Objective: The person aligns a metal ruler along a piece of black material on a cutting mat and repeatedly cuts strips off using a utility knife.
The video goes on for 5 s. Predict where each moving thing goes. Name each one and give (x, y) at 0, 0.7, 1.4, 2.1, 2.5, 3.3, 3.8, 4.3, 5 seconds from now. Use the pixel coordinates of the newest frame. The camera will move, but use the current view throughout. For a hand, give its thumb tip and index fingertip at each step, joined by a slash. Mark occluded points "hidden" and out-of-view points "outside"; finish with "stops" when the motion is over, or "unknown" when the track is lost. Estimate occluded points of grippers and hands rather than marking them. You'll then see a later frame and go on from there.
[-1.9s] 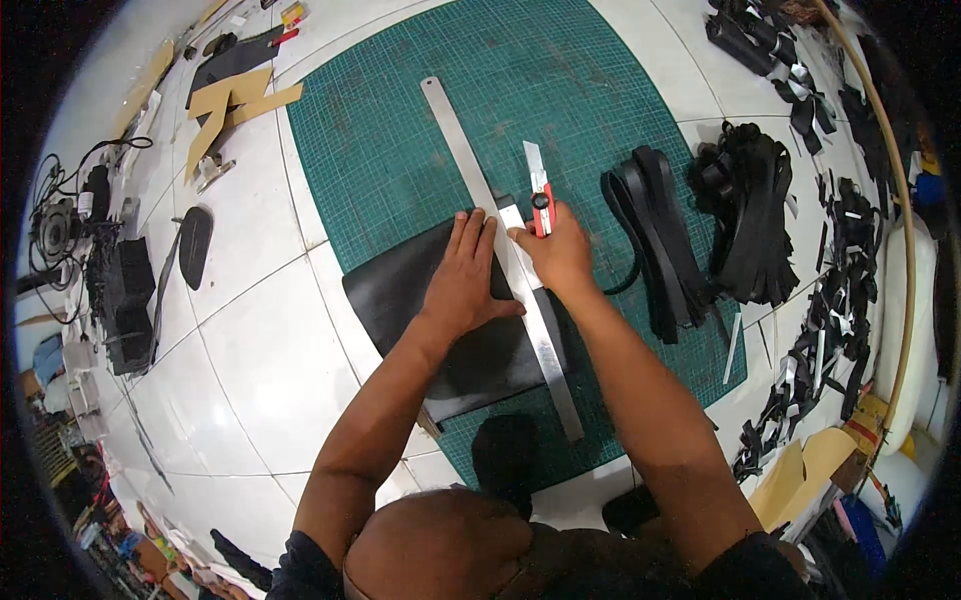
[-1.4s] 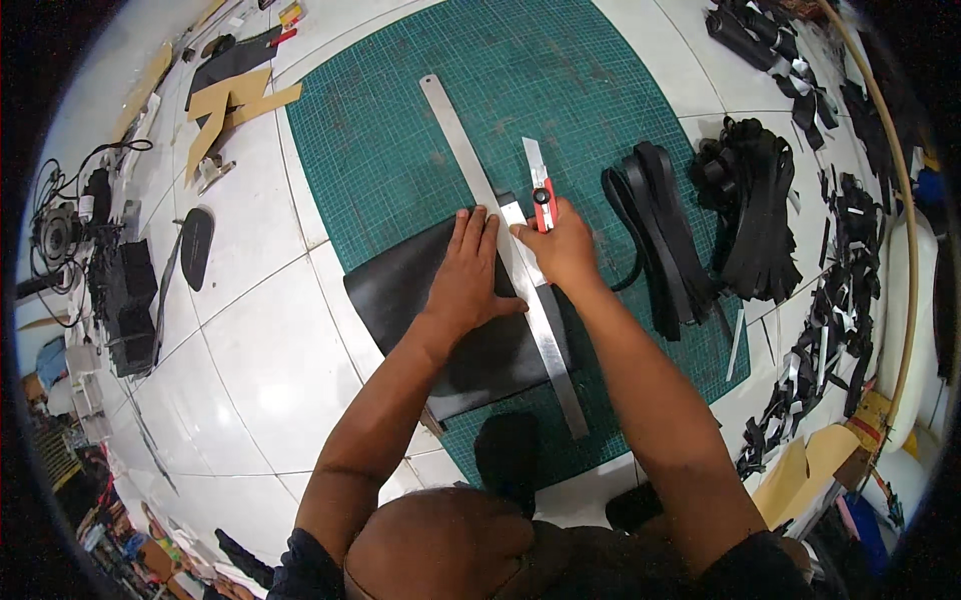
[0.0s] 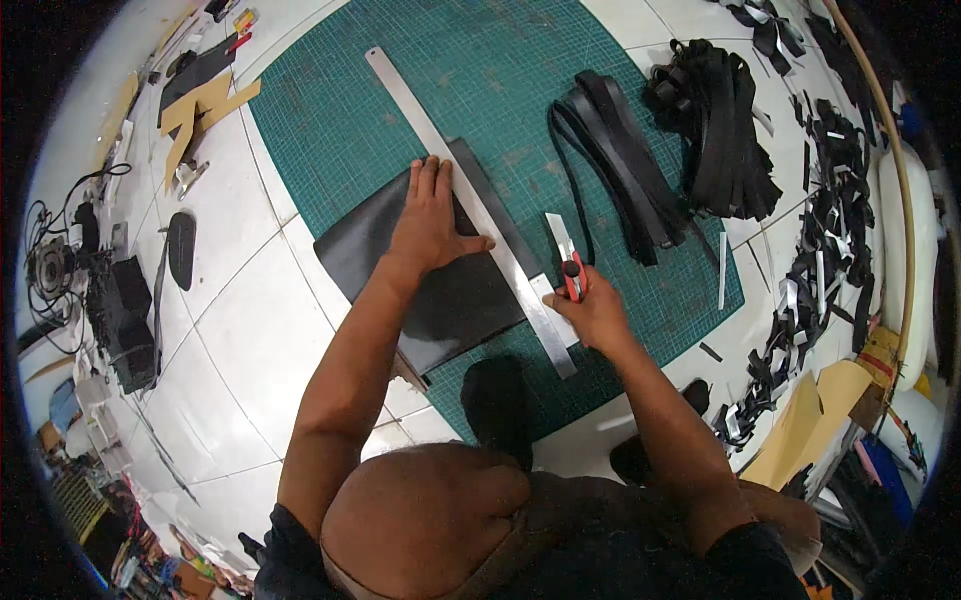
red utility knife: (571, 268) (518, 226) (472, 178) (584, 342) (470, 172) (592, 375) (515, 203) (569, 163) (547, 273)
black leather strip: hidden hidden hidden hidden hidden (506, 217) (493, 201) (546, 176) hidden
right hand: (547, 297)/(566, 284) (527, 255)/(541, 246) (491, 200)/(494, 184) (593, 375)/(604, 364) (475, 197)/(491, 189) (599, 401)/(611, 387) (501, 235)/(524, 215) (554, 217)/(573, 177) (532, 300)/(553, 285)

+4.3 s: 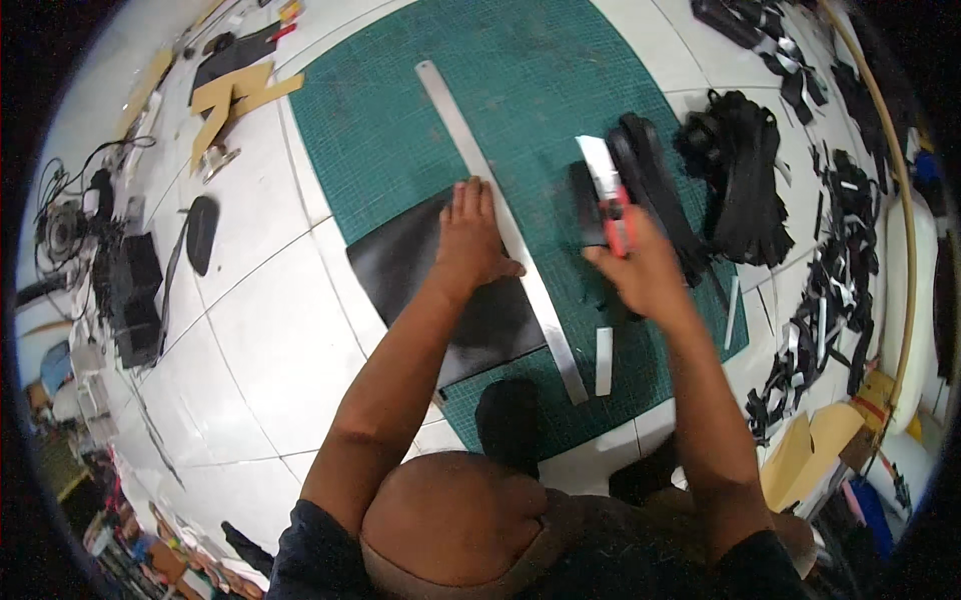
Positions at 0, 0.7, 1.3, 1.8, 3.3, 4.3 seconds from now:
red utility knife: (611, 204) (575, 303) (555, 355) (618, 334) (530, 176) (584, 318)
small white template strip: (604, 361) (604, 361) (604, 361) (609, 370) (507, 218) (564, 345)
left hand: (514, 271)/(481, 181) (526, 273)/(501, 183) (511, 274)/(488, 193) (510, 274)/(480, 189) (508, 279)/(479, 195) (507, 274)/(472, 188)
right hand: (592, 253)/(613, 217) (558, 328)/(579, 316) (543, 372)/(561, 355) (604, 348)/(623, 337) (499, 201)/(526, 186) (556, 331)/(576, 325)

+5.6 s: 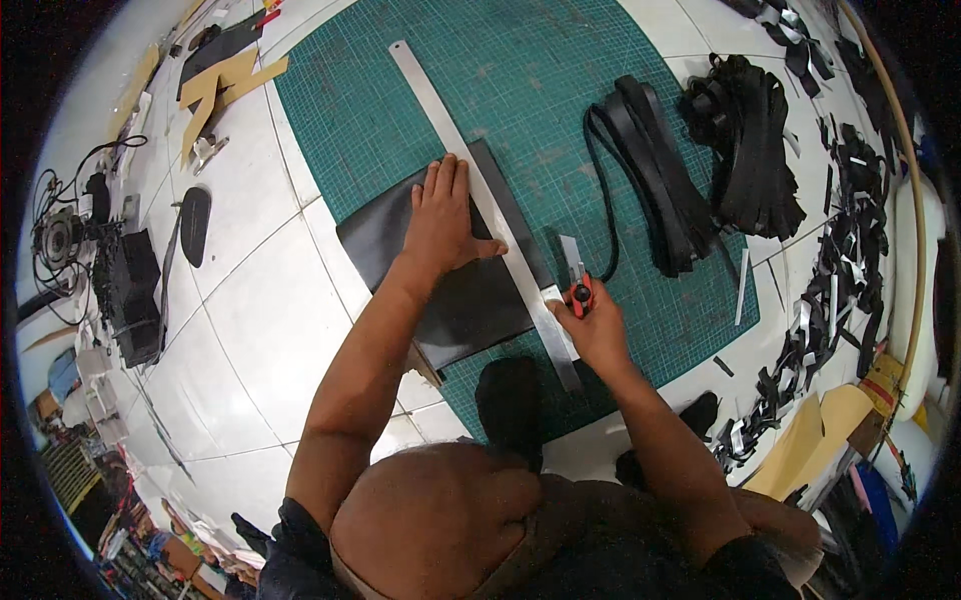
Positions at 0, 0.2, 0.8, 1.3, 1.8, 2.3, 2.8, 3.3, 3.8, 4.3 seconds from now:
red utility knife: (580, 291) (583, 299) (507, 186) (487, 180) (593, 370) (504, 176) (504, 194) (600, 375) (491, 180) (535, 263)
small white template strip: (560, 321) (568, 330) hidden hidden (616, 364) stops
right hand: (552, 304)/(573, 300) (561, 311)/(581, 304) (508, 215)/(524, 206) (508, 211)/(511, 202) (600, 398)/(611, 386) (506, 204)/(522, 198) (510, 226)/(524, 213) (603, 406)/(616, 393) (494, 207)/(511, 202) (536, 283)/(555, 270)

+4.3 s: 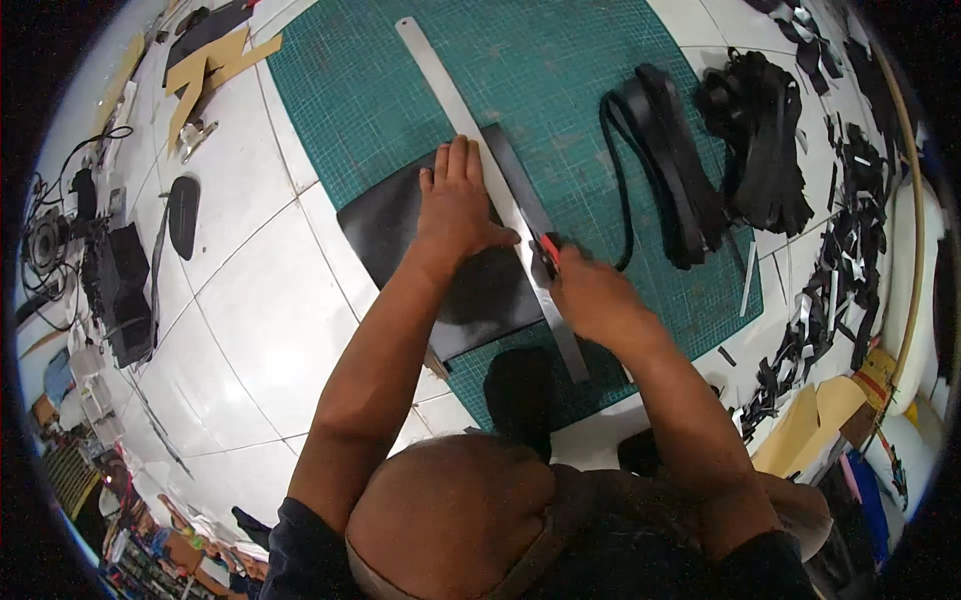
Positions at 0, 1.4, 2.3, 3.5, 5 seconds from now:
red utility knife: (550, 249) (706, 176) (542, 304) (625, 281) (520, 150)
small white template strip: (626, 372) (626, 372) (626, 372) (597, 314) (502, 193)
black leather strip: (532, 207) (683, 192) hidden hidden hidden
right hand: (551, 271)/(569, 257) (673, 225)/(691, 173) (540, 339)/(559, 307) (593, 309)/(618, 292) (501, 188)/(531, 172)

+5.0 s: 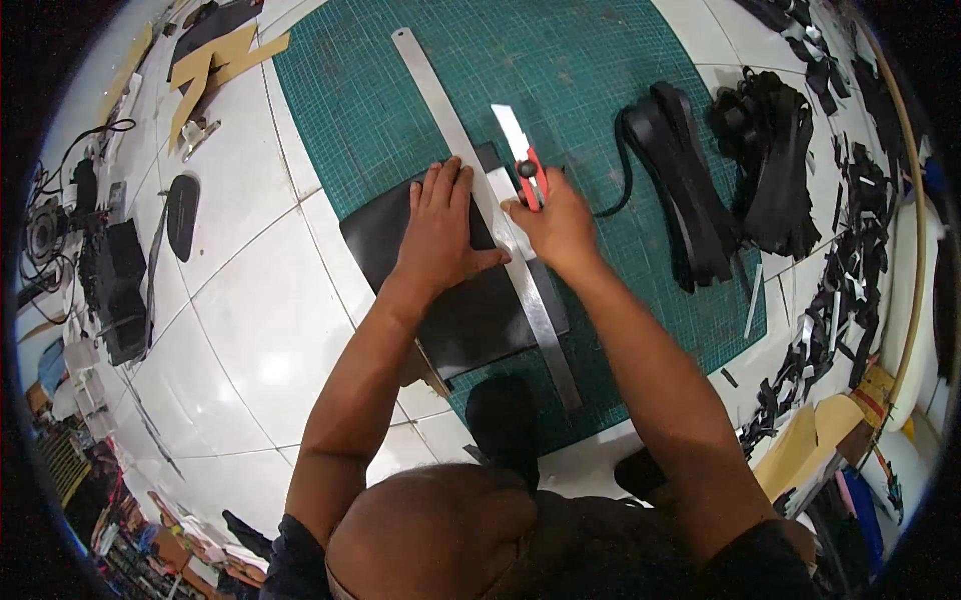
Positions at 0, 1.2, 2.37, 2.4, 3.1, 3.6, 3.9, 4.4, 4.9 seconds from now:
long metal ruler: (493, 213) (512, 205) (506, 181) (504, 191) (494, 215) (488, 211) stops
red utility knife: (526, 168) (611, 287) (614, 272) (609, 273) (527, 199) (492, 177) (542, 294) (588, 359) (492, 181)
small white template strip: (510, 214) (573, 333) (581, 324) (580, 326) (612, 302) stops
left hand: (500, 257)/(466, 169) (519, 256)/(484, 163) (524, 252)/(485, 160) (522, 253)/(484, 163) (501, 262)/(463, 159) (494, 261)/(467, 161) (503, 267)/(462, 165) (496, 260)/(456, 158) (491, 254)/(464, 161)
right hand: (504, 206)/(535, 190) (577, 322)/(594, 298) (584, 310)/(598, 279) (583, 312)/(595, 281) (525, 231)/(541, 222) (499, 210)/(514, 197) (546, 331)/(559, 315) (584, 390)/(596, 381) (495, 209)/(512, 199)

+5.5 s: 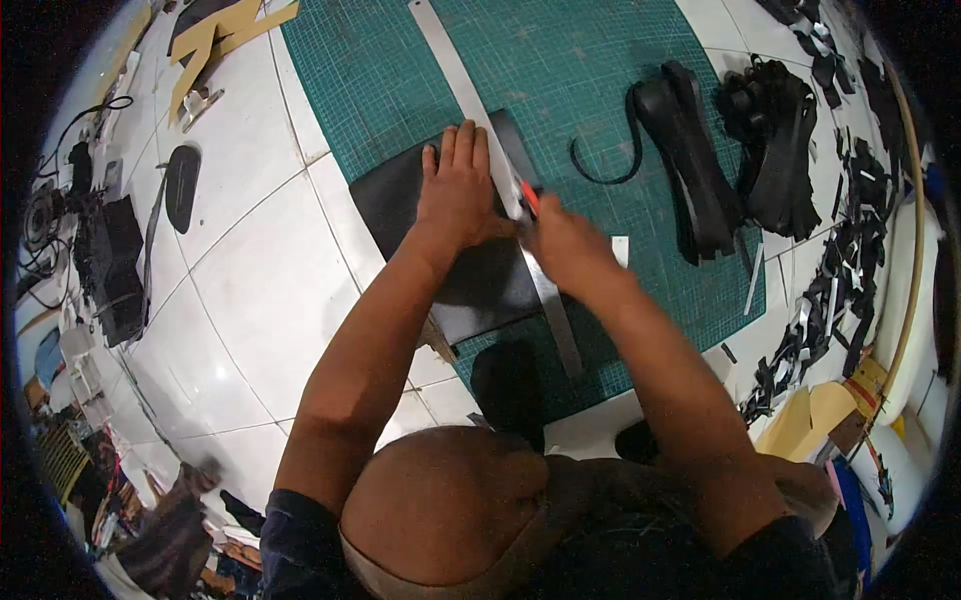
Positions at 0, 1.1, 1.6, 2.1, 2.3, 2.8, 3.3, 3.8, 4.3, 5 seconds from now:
long metal ruler: (500, 177) (503, 183) (506, 184) (507, 183) (500, 176) (501, 156) (503, 155) (511, 169) (512, 160) (504, 156)
red utility knife: (529, 196) (550, 206) (759, 159) (571, 282) (550, 304) (582, 291) (576, 293) (627, 260) (536, 92) (538, 101)
small white template strip: (620, 252) (620, 252) (620, 252) (620, 252) (620, 252) (620, 252) (620, 252) (621, 271) (523, 131) (521, 144)
folded black leather sheet: (467, 261) (467, 261) (467, 261) (461, 233) (451, 234) (472, 223) (484, 236) stops
metal bulldog clip: (434, 336) (434, 336) (434, 336) (434, 336) (433, 328) (453, 312) stops
black leather strip: hidden (525, 191) (718, 173) hidden hidden hidden hidden hidden hidden hidden
left hand: (511, 227)/(477, 128) (510, 226)/(475, 125) (508, 227)/(476, 125) (417, 244)/(377, 205) (418, 301)/(387, 274) (436, 281)/(402, 249) (430, 264)/(385, 231) (518, 204)/(480, 121) (532, 208)/(481, 116) (531, 216)/(479, 121)
right hand: (533, 230)/(547, 211) (534, 238)/(558, 220) (725, 195)/(744, 161) (551, 310)/(577, 293) (544, 335)/(570, 312) (566, 317)/(585, 295) (565, 314)/(588, 299) (612, 269)/(631, 252) (516, 120)/(540, 119) (510, 131)/(531, 136)

